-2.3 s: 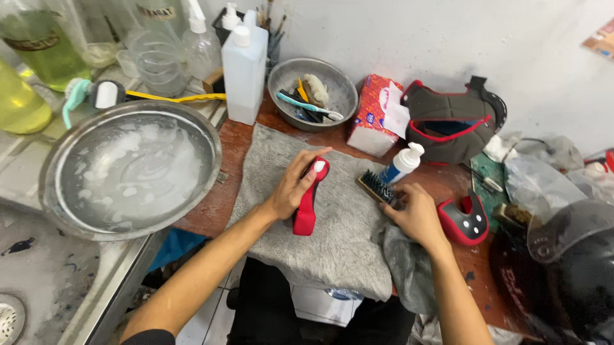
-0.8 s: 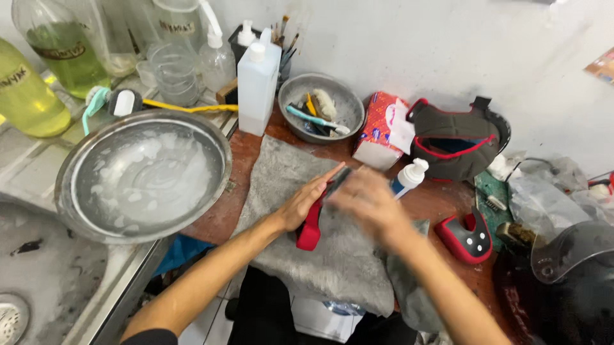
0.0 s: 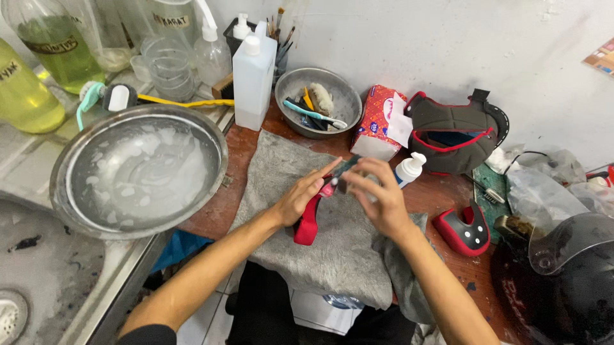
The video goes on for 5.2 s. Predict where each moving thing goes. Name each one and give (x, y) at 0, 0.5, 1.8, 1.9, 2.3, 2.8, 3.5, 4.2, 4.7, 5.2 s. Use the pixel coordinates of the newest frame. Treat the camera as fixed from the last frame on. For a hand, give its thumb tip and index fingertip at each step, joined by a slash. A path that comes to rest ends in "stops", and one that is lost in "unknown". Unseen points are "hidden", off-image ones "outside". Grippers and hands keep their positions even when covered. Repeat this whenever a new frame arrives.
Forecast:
wooden scrub brush with dark bristles: (343, 172) (313, 200) (338, 167) (316, 190) (321, 185) (313, 195) (334, 175) (357, 186) (360, 204) (360, 204)
small dark gray wiping cloth: (408, 273) (408, 273) (408, 273) (408, 273) (408, 273) (408, 273) (408, 273) (408, 273) (433, 256) (313, 199)
left hand: (322, 184)/(341, 164) (317, 183)/(338, 167) (319, 177)/(339, 162) (316, 179)/(337, 162) (315, 176)/(338, 162) (315, 180)/(339, 165) (320, 179)/(336, 160) (315, 177)/(334, 162) (314, 178)/(332, 164) (309, 174)/(322, 165)
right hand: (348, 204)/(339, 188) (331, 229)/(313, 224) (346, 187)/(342, 171) (331, 218)/(322, 207) (327, 205)/(331, 192) (325, 229)/(308, 224) (338, 197)/(328, 187) (361, 202)/(378, 190) (459, 241)/(463, 248) (324, 188)/(324, 184)

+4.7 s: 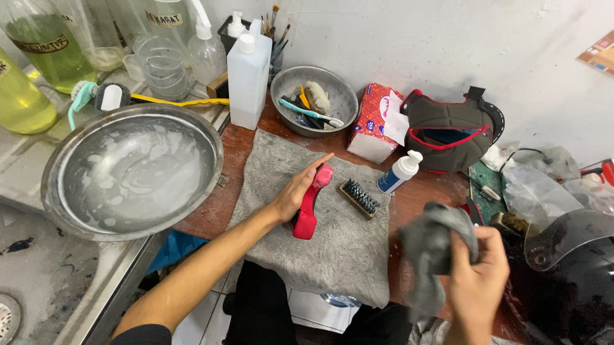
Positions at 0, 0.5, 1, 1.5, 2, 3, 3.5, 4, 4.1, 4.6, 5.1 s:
red and black helmet cheek pad: (310, 201) (301, 213) (298, 204) (298, 213) (299, 208) (303, 197) (327, 180) (322, 176) (323, 175) (319, 180) (320, 173)
small dark gray wiping cloth: (435, 251) (314, 195) (301, 197) (309, 189) (306, 200) (445, 261) stops
white foam pump bottle with blue label: (399, 172) (399, 172) (399, 172) (399, 172) (399, 172) (399, 172) (399, 172) (406, 170) (384, 176) (341, 171) (393, 166)
left hand: (313, 173)/(331, 159) (307, 170)/(320, 161) (308, 170)/(327, 152) (303, 165)/(323, 152) (300, 165)/(322, 153) (297, 154)/(334, 160) (289, 146)/(336, 151) (286, 147)/(327, 155) (288, 148)/(326, 155) (293, 152)/(331, 159) (281, 148)/(317, 146)
right hand: (457, 237)/(462, 243) (323, 184)/(323, 180) (308, 205)/(306, 202) (308, 188)/(319, 181) (310, 203)/(311, 190) (314, 234)/(314, 213) (377, 190)/(385, 176) (396, 162)/(417, 145) (368, 179)/(392, 133) (333, 188)/(332, 151) (376, 166)/(409, 142)

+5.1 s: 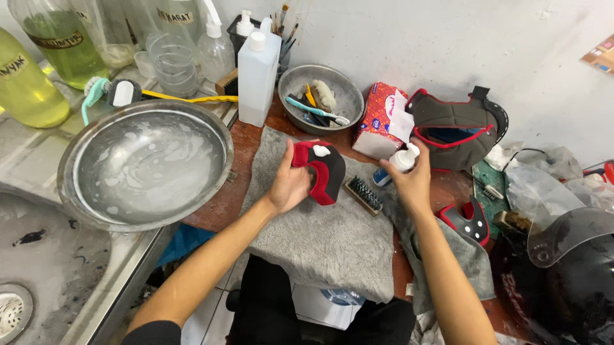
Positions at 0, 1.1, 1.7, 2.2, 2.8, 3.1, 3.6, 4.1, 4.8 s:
red and black helmet cheek pad: (326, 170) (311, 151) (313, 150) (310, 165) (323, 168) (324, 175) (334, 170) (333, 171) (324, 170)
wooden scrub brush with dark bristles: (364, 195) (185, 145) (150, 122) (255, 96) (325, 161) (328, 168) (338, 169) stops
left hand: (289, 144)/(323, 144) (287, 146)/(308, 137) (294, 152)/(308, 138) (281, 138)/(304, 143) (318, 147)/(332, 137) (326, 156)/(337, 152) (327, 158)/(336, 178) (326, 163)/(325, 183) (327, 162)/(334, 160)
right hand: (381, 164)/(414, 141) (208, 154)/(185, 139) (157, 138)/(139, 111) (274, 114)/(259, 87) (342, 172)/(330, 164) (342, 180)/(328, 175) (351, 180)/(336, 175) (354, 179)/(339, 172) (348, 183)/(330, 179)

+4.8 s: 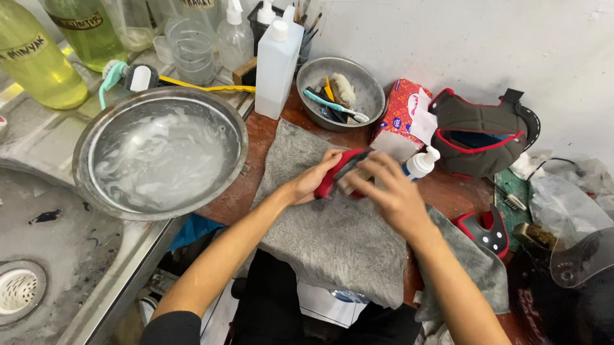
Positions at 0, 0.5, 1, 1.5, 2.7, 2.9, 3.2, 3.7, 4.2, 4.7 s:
red and black helmet cheek pad: (341, 170) (336, 171) (339, 170) (339, 174) (351, 172) (348, 175) (337, 175) (341, 173) (336, 174) (337, 186)
wooden scrub brush with dark bristles: (352, 172) (341, 180) (339, 182) (354, 178) (331, 195) (334, 196) (351, 174) (348, 183) (353, 173) (349, 167)
left hand: (344, 161)/(351, 159) (339, 162)/(350, 175) (342, 160)/(350, 178) (344, 161)/(349, 179) (342, 163)/(349, 181) (344, 164)/(352, 183) stops
right hand: (365, 186)/(347, 180) (349, 195)/(329, 192) (345, 201)/(324, 198) (362, 199)/(340, 189) (337, 218)/(322, 209) (340, 205)/(325, 200) (344, 215)/(328, 203) (354, 210)/(332, 197) (352, 200)/(336, 193) (359, 185)/(342, 176)

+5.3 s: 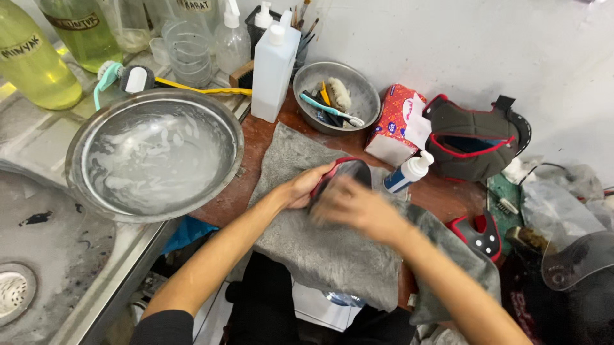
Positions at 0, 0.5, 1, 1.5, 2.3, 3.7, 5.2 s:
red and black helmet cheek pad: (344, 175) (333, 178) (344, 173) (330, 180) (342, 174) (336, 181) (335, 157)
wooden scrub brush with dark bristles: (327, 201) (347, 177) (331, 191) (345, 177) (332, 199) (355, 177) (392, 191)
left hand: (335, 168)/(343, 186) (339, 165)/(351, 184) (338, 166)/(349, 183) (342, 165)/(353, 183) (335, 168)/(347, 186) (336, 165)/(349, 181) (321, 154)/(332, 156)
right hand: (334, 221)/(319, 215) (355, 195)/(343, 190) (334, 207)/(319, 203) (342, 197)/(330, 193) (337, 218)/(319, 213) (360, 192)/(342, 181) (387, 206)/(409, 198)

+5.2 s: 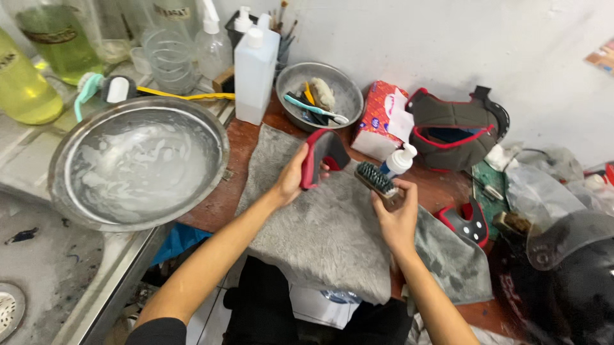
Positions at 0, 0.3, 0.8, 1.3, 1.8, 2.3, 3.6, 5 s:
red and black helmet cheek pad: (322, 153) (323, 152) (342, 153) (345, 152) (344, 158) (338, 148) (325, 157) (314, 158)
wooden scrub brush with dark bristles: (377, 181) (371, 201) stops
small dark gray wiping cloth: (449, 261) (449, 261) (464, 254) (316, 203) (351, 186) (393, 239) (433, 247) (433, 247)
white foam pump bottle with blue label: (397, 163) (397, 163) (397, 163) (397, 163) (397, 163) (397, 163) (365, 153) (424, 176)
left hand: (308, 151)/(320, 153) (305, 148)/(329, 156) (328, 154)/(341, 136) (335, 164)/(340, 143) (337, 174)/(347, 142) (312, 149)/(349, 158) (312, 146)/(338, 154) (303, 136)/(312, 135)
right hand: (376, 199)/(397, 190) (403, 245)/(432, 213) (522, 222)/(516, 226) (327, 205)/(334, 178) (348, 168)/(354, 158) (409, 229)/(410, 220) (360, 169)/(360, 134) (370, 216)/(386, 204)

